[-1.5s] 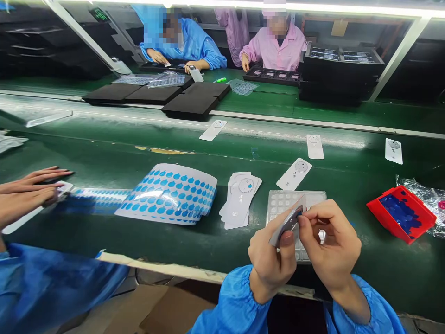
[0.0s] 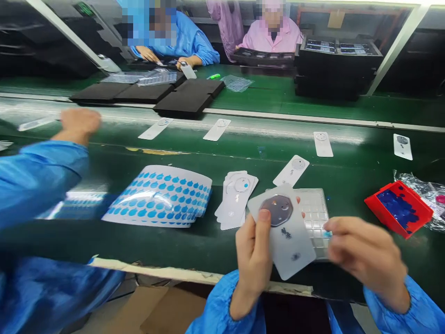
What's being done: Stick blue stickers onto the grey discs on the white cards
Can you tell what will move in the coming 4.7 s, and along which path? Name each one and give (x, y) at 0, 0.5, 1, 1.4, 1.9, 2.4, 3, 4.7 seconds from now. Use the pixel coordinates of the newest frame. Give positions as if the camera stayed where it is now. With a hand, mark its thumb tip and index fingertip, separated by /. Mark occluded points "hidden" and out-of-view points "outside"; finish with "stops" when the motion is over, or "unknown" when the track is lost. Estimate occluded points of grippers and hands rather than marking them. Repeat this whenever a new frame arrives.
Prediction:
white card with grey disc: (282, 231) (256, 225) (257, 242) (257, 244) (274, 243) (278, 242) (281, 244) (276, 134)
white card with grey disc: (217, 129) (217, 129) (217, 129) (217, 129) (217, 129) (217, 129) (217, 129) (244, 132)
left hand: (263, 207)/(277, 212) (248, 200)/(252, 198) (251, 213)/(256, 215) (251, 215)/(261, 222) (268, 215)/(277, 229) (271, 219)/(284, 220) (274, 220)/(287, 224) (262, 109)/(258, 109)
right hand: (336, 234)/(329, 245) (400, 207)/(398, 202) (290, 240)/(286, 241) (287, 238)/(286, 244) (290, 224)/(286, 219) (287, 222)/(286, 223) (289, 221)/(286, 223) (337, 191)/(333, 190)

